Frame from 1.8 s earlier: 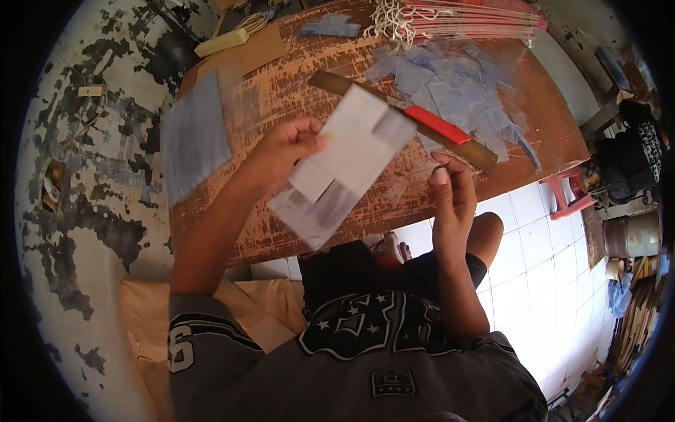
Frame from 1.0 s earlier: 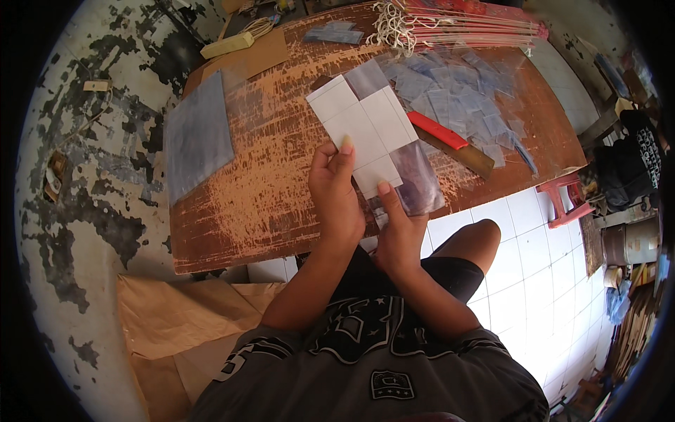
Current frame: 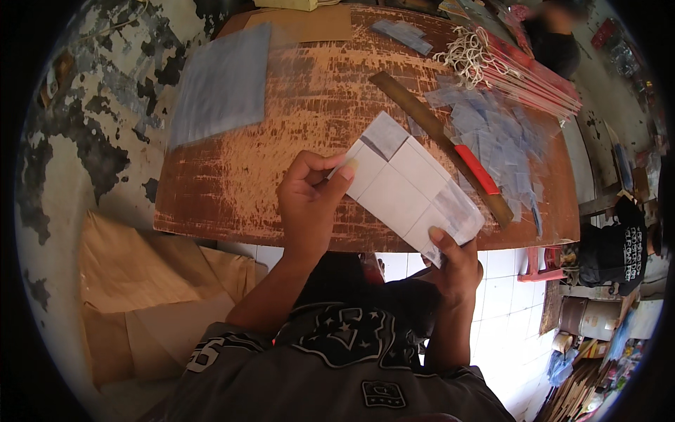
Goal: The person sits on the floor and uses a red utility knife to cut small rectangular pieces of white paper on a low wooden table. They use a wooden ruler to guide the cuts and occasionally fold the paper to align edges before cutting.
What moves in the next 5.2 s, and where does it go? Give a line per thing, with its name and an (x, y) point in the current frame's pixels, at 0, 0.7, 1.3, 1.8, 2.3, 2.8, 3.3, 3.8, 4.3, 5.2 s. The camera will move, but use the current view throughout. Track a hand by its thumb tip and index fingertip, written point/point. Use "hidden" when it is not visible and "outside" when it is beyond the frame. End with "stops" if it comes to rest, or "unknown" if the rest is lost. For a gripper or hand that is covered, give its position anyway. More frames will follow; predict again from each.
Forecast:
white cross-shaped paper template: (397, 190) (367, 205) (382, 217) (380, 218) (385, 212) (391, 220) (390, 217) (386, 213) (370, 210) (386, 213)
narrow stack of clear plastic sheets: (411, 188) (382, 200) (396, 209) (393, 210) (391, 201) (397, 207) (399, 207) (395, 203) (378, 199) (391, 200)
left hand: (346, 168)/(340, 161) (311, 199)/(303, 193) (329, 218)/(320, 176) (326, 222)/(319, 178) (326, 217)/(315, 193) (329, 225)/(316, 204) (332, 218)/(331, 193) (326, 216)/(324, 194) (310, 213)/(298, 191) (318, 222)/(309, 208)
right hand: (434, 229)/(440, 202) (412, 229)/(419, 202) (425, 238)/(435, 207) (424, 238)/(433, 208) (426, 233)/(431, 205) (429, 240)/(433, 210) (432, 239)/(436, 210) (427, 245)/(435, 211) (417, 236)/(422, 205) (425, 237)/(433, 204)

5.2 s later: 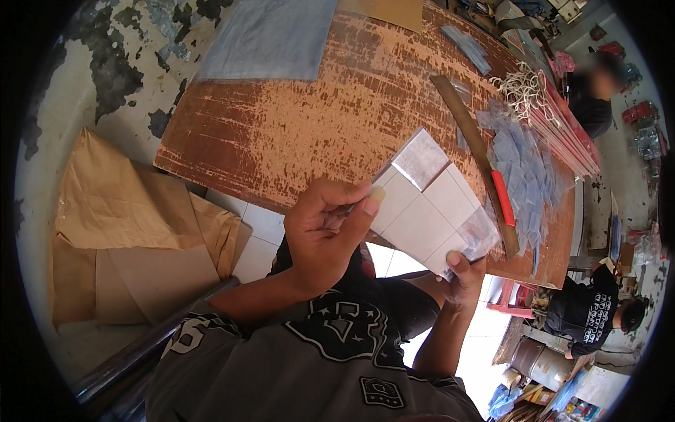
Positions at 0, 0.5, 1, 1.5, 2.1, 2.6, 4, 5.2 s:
white cross-shaped paper template: (427, 216) (415, 215) (388, 218) (414, 199) (428, 199) (425, 198) (372, 171) (369, 175)
narrow stack of clear plastic sheets: (435, 206) (427, 208) (406, 218) (424, 199) (434, 194) (438, 195) (384, 173) (380, 175)
left hand: (369, 209)/(363, 191) (362, 201)/(354, 173) (365, 196)/(367, 186) (357, 179)/(361, 160) (372, 204)/(378, 182) (365, 187)/(368, 162) (316, 157)/(319, 148) (323, 170)/(323, 158)
right hand: (452, 249)/(457, 218) (445, 251)/(456, 220) (431, 248)/(434, 210) (451, 229)/(451, 200) (463, 227)/(459, 203) (460, 232)/(472, 203) (408, 215)/(424, 194) (398, 222)/(407, 204)

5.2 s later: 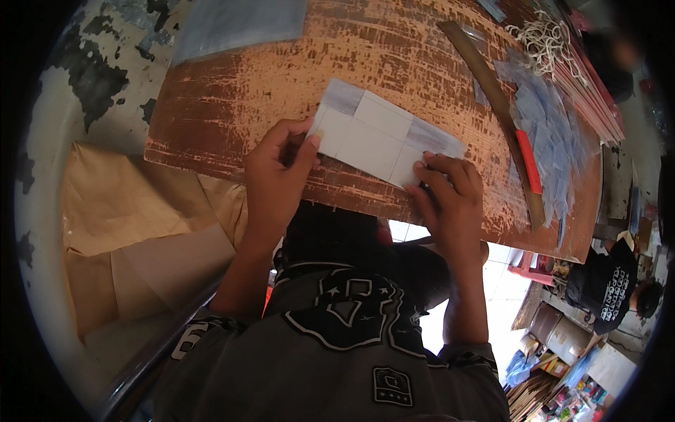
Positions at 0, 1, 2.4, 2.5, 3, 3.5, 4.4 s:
left hand: (318, 138)/(317, 124) (325, 166)/(337, 149) (328, 161)/(333, 151) (329, 162)/(334, 152) (320, 163)/(323, 153) (384, 173)/(387, 153) (382, 186)/(390, 159)
right hand: (410, 190)/(419, 169) (409, 196)/(421, 170) (408, 195)/(414, 176) (410, 195)/(416, 175) (412, 198)/(417, 178) (407, 196)/(414, 177) (433, 203)/(439, 187)

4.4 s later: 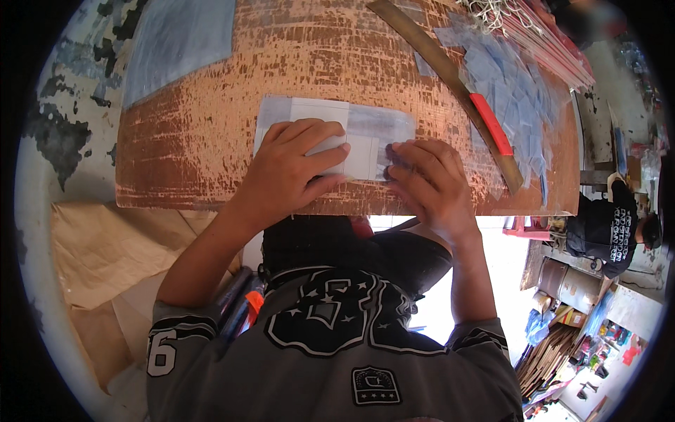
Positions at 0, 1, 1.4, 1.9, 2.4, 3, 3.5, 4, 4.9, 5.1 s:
red utility knife: (490, 121) (479, 108) (491, 116) (404, 159) (399, 160) (399, 170) (402, 180) (403, 187) (407, 196) (407, 197)
left hand: (338, 182)/(341, 153) (352, 173)/(347, 145) (355, 176)/(349, 146) (353, 176)/(371, 140) (352, 178)/(370, 141) (357, 178)/(370, 141) stops
right hand: (396, 188)/(398, 171) (479, 118)/(488, 105) (486, 132)/(483, 121) (416, 184)/(410, 140) (414, 183)/(403, 139) (415, 198)/(405, 150) (418, 207)/(408, 160) (417, 219)/(410, 172) (424, 230)/(413, 181) (423, 231)/(412, 183)

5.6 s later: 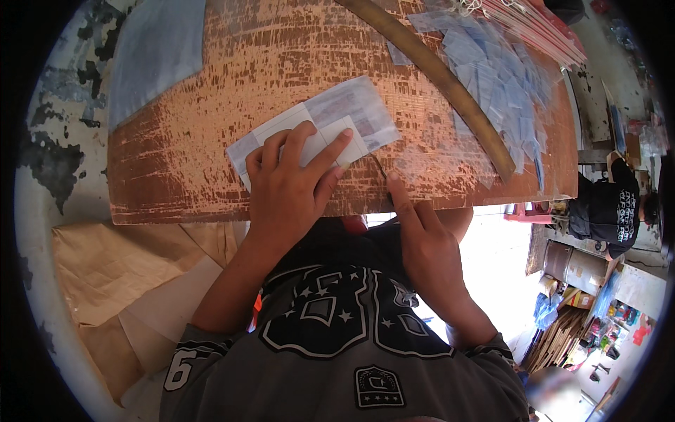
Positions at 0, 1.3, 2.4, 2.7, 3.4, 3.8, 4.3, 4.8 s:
white cross-shaped paper template: (297, 142) (296, 144) (214, 166) stops
red utility knife: (390, 193) (397, 135) (397, 135) (398, 139) (509, 87) (506, 95) stops
long brown ruler: (443, 76) (443, 76) (443, 76) (443, 76) (443, 76) (443, 76) (442, 74) (402, 101)
left hand: (338, 172)/(346, 136) (336, 175)/(342, 137) (316, 160)/(318, 142) (322, 149)/(316, 140) (325, 152)/(319, 140) (326, 154)/(321, 138) stops
right hand: (410, 224)/(396, 177) (389, 150)/(394, 133) (390, 148)/(394, 129) (386, 152)/(391, 133) (501, 95)/(514, 85) (497, 135)/(511, 129) (489, 154)/(501, 143) (440, 189)/(453, 198)

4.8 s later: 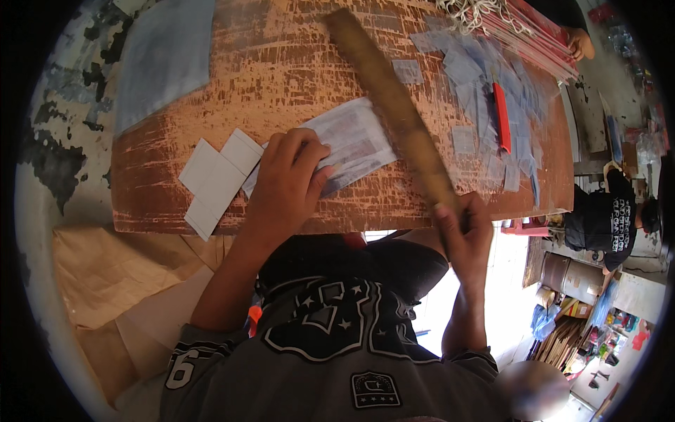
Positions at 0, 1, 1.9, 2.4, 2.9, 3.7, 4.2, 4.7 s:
long brown ruler: (404, 122) (333, 151) stops
left hand: (329, 170)/(324, 152) (330, 170)/(322, 131) stops
right hand: (438, 206)/(450, 214) (365, 246)/(389, 205) (364, 245)/(386, 202) stops

